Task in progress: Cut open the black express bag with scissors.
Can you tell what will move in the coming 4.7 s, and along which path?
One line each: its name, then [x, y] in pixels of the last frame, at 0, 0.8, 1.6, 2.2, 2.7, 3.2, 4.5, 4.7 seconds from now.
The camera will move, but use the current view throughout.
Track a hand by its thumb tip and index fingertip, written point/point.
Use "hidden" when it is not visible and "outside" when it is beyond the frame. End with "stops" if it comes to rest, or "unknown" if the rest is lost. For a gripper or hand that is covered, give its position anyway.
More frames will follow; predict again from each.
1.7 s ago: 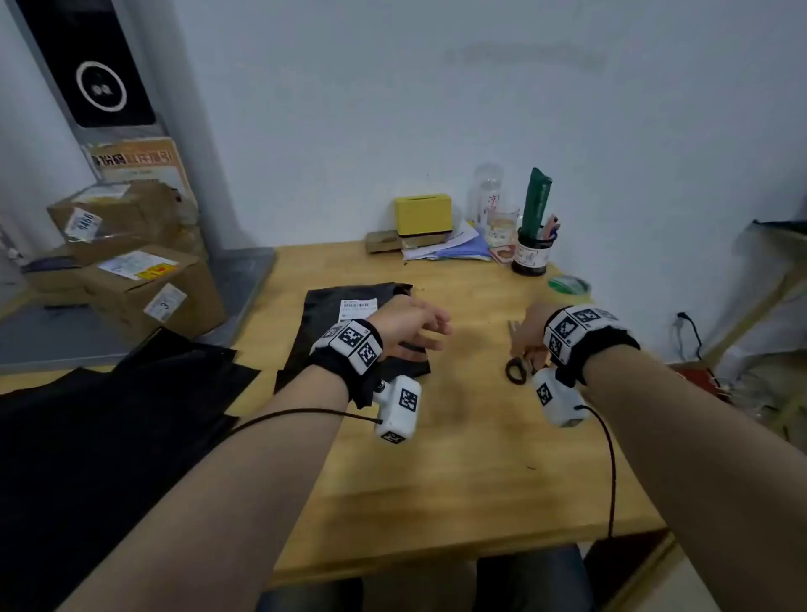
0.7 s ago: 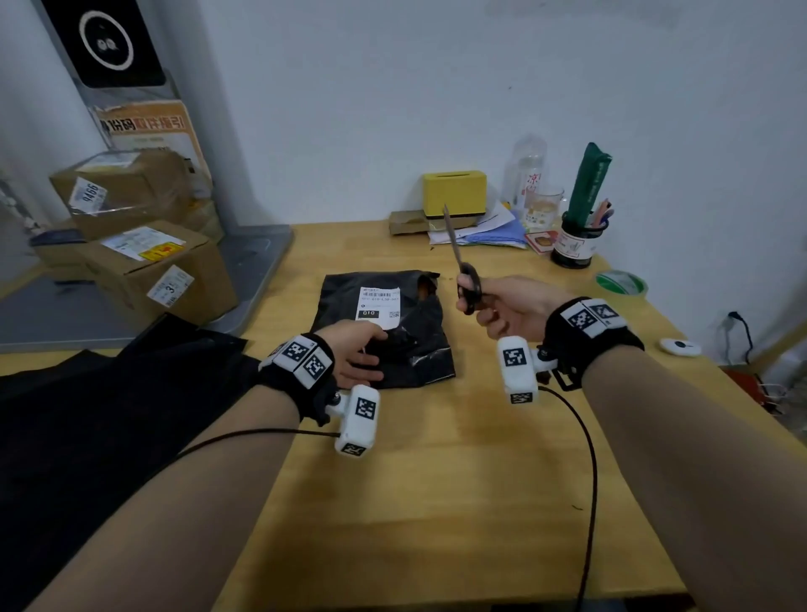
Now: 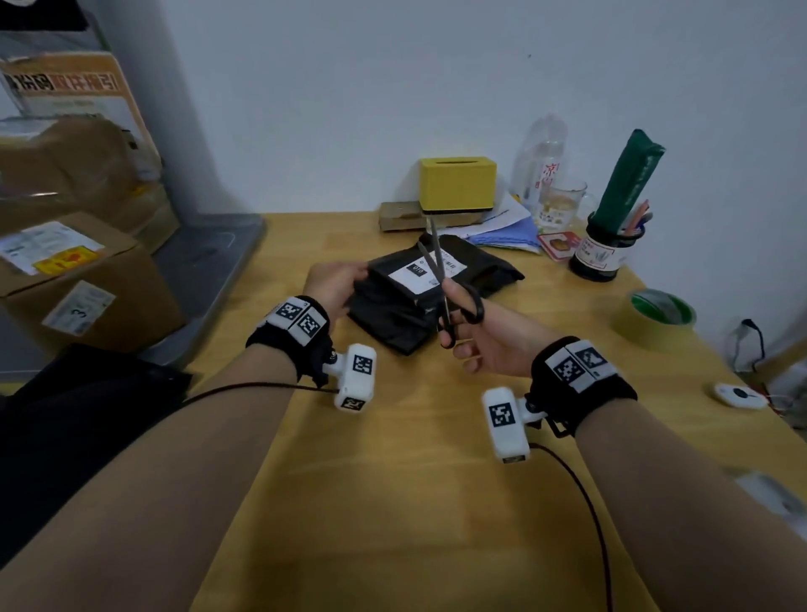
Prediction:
black-handled scissors: [445, 288] [451, 350] [395, 380] [373, 366] [370, 366] [368, 362] [363, 348] [363, 347]
black express bag with white label: [425, 284] [421, 292] [387, 303] [381, 304] stops
left hand: [366, 275]/[372, 271] [405, 348]/[408, 343] [353, 352]/[356, 345] [351, 351]/[359, 342] [351, 352]/[360, 344] [353, 351]/[360, 343] [355, 361]/[365, 351] [356, 362]/[365, 353]
right hand: [439, 283]/[444, 326] [446, 347]/[464, 387] [392, 369]/[408, 427] [366, 352]/[390, 406] [362, 352]/[388, 403] [360, 350]/[388, 400] [344, 338]/[376, 379] [346, 338]/[377, 378]

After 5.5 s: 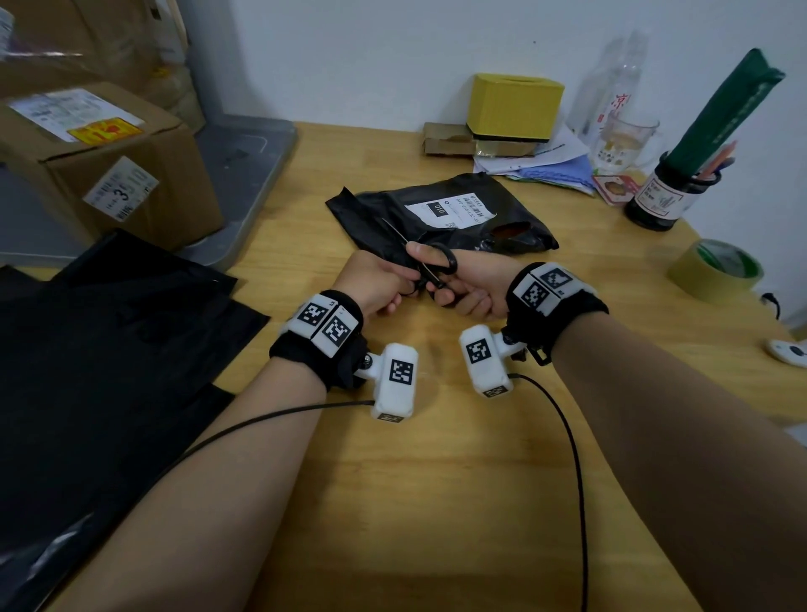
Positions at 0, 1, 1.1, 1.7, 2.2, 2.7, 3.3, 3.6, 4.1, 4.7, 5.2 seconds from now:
black-handled scissors: [421, 259] [416, 251] [414, 251] [414, 248] [431, 273] [459, 300] [458, 265] [456, 261] [453, 258] [442, 271] [421, 255]
left hand: [409, 284]/[421, 276] [411, 292]/[422, 285] [410, 292]/[421, 284] [407, 298]/[417, 291] [398, 294]/[404, 289] [360, 298]/[366, 295] [378, 255]/[368, 267] [354, 239]/[362, 244] [368, 248]/[355, 251] [353, 242]/[352, 248] [358, 235]/[355, 242]
right hand: [403, 244]/[432, 288] [398, 237]/[426, 277] [399, 235]/[426, 277] [400, 234]/[427, 277] [416, 261]/[443, 310] [444, 289]/[466, 341] [448, 256]/[469, 306] [443, 254]/[465, 303] [438, 253]/[462, 298] [424, 266]/[455, 312] [407, 248]/[446, 305]

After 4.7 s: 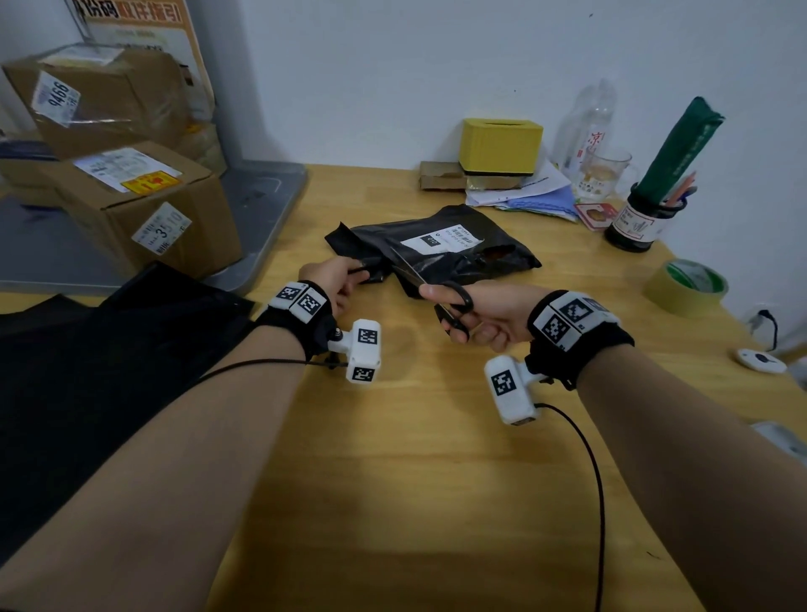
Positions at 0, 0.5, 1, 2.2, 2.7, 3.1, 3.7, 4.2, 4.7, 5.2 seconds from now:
black-handled scissors: [431, 291] [414, 278] [404, 270] [392, 260] [393, 259] [393, 256] [389, 256] [380, 254] stops
black express bag with white label: [440, 250] [437, 246] [431, 245] [425, 240] [432, 239] [431, 238] [422, 235] [411, 235] stops
left hand: [356, 268]/[355, 274] [360, 262]/[358, 269] [364, 258]/[368, 253] [367, 269]/[371, 258] [371, 274]/[376, 258] [371, 275]/[375, 257] [365, 277]/[371, 258] [360, 276]/[364, 257] [358, 275]/[346, 263] [357, 276]/[362, 254]
right hand: [416, 287]/[444, 327] [401, 273]/[437, 321] [391, 259]/[426, 309] [382, 253]/[415, 294] [385, 253]/[416, 289] [386, 250]/[416, 280] [382, 250]/[414, 279] [370, 249]/[402, 276] [371, 236]/[399, 282] [366, 240]/[400, 281]

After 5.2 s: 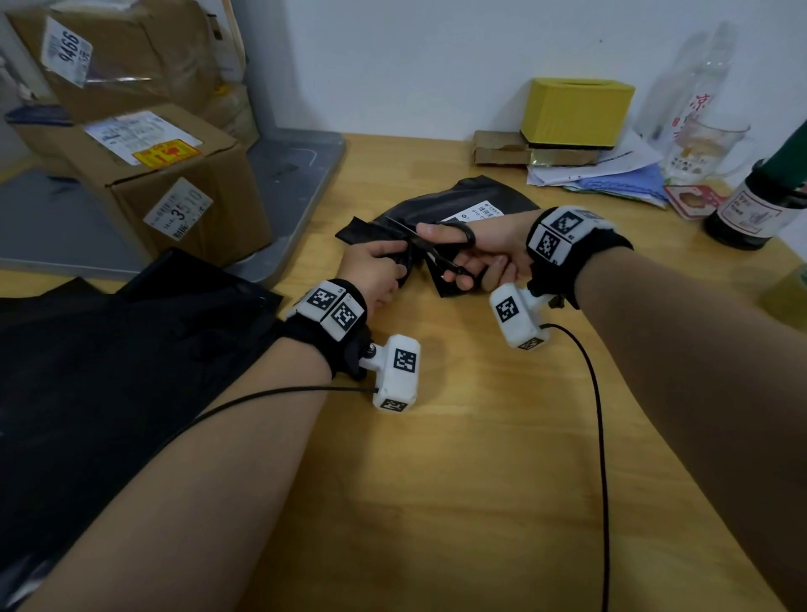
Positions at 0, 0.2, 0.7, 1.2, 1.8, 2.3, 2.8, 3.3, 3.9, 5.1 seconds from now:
black-handled scissors: [427, 245] [426, 246] [421, 247] [423, 247] [488, 251] [467, 161] [520, 212] [546, 220] [559, 247] [543, 340]
black express bag with white label: [464, 217] [464, 219] [451, 216] [460, 217] [472, 226] [459, 248] [527, 252] [540, 259] [550, 283] [549, 289]
left hand: [400, 269]/[406, 242] [400, 270]/[406, 243] [401, 273]/[412, 256] [398, 272]/[410, 254] [398, 272]/[396, 275] [383, 259]/[389, 244] [439, 250]/[475, 241] [456, 273]/[455, 267] [442, 289]/[438, 298] [442, 301]/[429, 308]
right hand: [414, 229]/[452, 280] [413, 232]/[452, 277] [406, 231]/[445, 278] [404, 239]/[446, 276] [485, 239]/[491, 300] [435, 169]/[437, 200] [489, 198]/[505, 236] [518, 212]/[524, 249] [527, 238]/[532, 281] [519, 342]/[564, 397]

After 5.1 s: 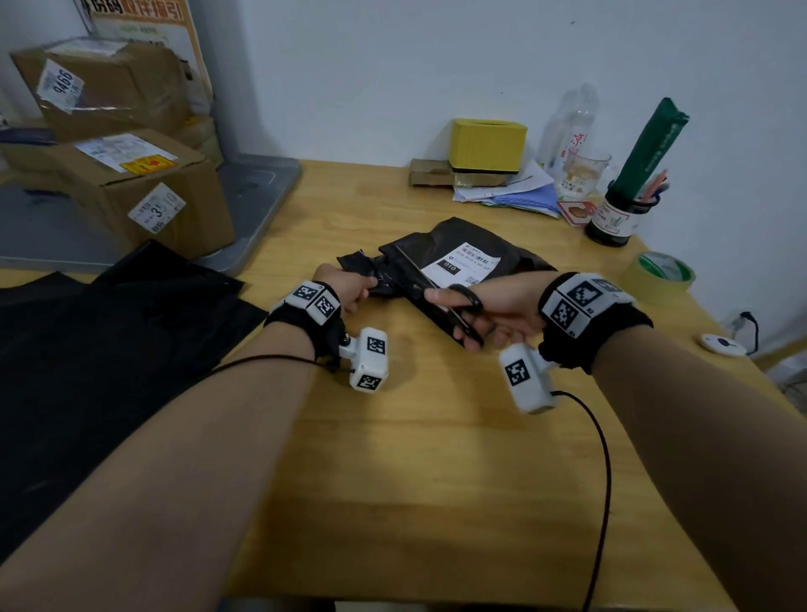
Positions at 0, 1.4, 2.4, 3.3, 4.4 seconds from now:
black-handled scissors: [441, 295] [419, 275] [409, 272] [397, 265] [382, 264]
black express bag with white label: [456, 269] [443, 260] [442, 257] [432, 251] [422, 247]
left hand: [377, 282]/[366, 287] [395, 279]/[371, 281] [390, 277]/[369, 277] [382, 282]/[371, 277] [370, 280]/[365, 273]
right hand: [423, 295]/[461, 340] [407, 272]/[448, 305] [396, 266]/[433, 298] [383, 264]/[421, 292] [365, 251]/[399, 292]

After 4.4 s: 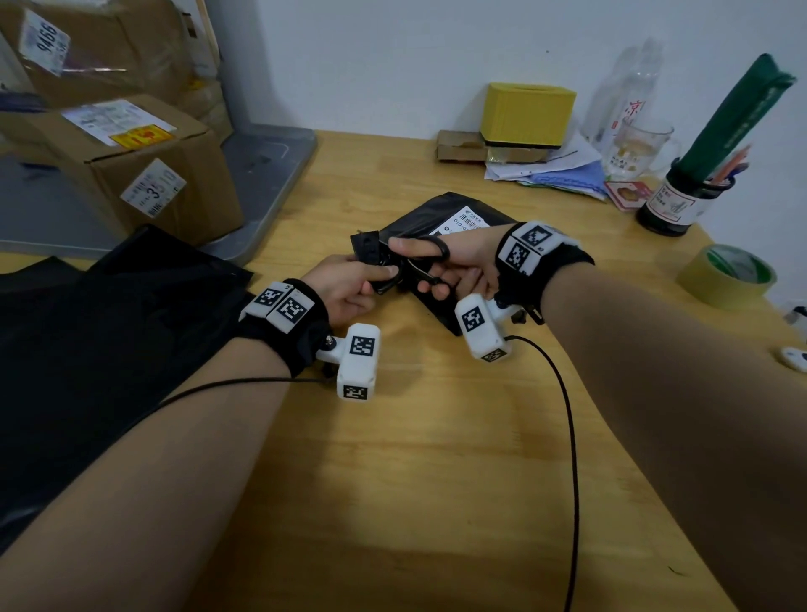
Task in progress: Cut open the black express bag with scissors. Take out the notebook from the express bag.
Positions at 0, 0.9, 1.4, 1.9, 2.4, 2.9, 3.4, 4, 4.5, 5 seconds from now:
black-handled scissors: [410, 260] [416, 234] [564, 234] [549, 318] stops
black express bag with white label: [454, 237] [449, 245] [459, 260] [468, 268] [462, 264] [479, 253] [475, 262] [451, 253] [418, 276] [423, 275]
black plastic strip: hidden hidden hidden hidden [504, 249] [699, 280] [692, 298] stops
left hand: [393, 274]/[387, 265] [389, 276]/[379, 268] [399, 259]/[382, 265] [440, 287]/[419, 280] [499, 297]/[470, 286] [512, 286]/[512, 279] [473, 230]/[470, 220] [409, 247]/[390, 252] [424, 285]/[407, 284] [413, 293]/[421, 287]
right hand: [389, 242]/[427, 291] [399, 228]/[423, 268] [535, 264]/[535, 264] [536, 280]/[538, 299] [521, 267]/[531, 281] [666, 289]/[629, 288] [552, 252]/[537, 259] [461, 257]/[466, 258] [476, 247]/[468, 258] [466, 295]/[463, 303]

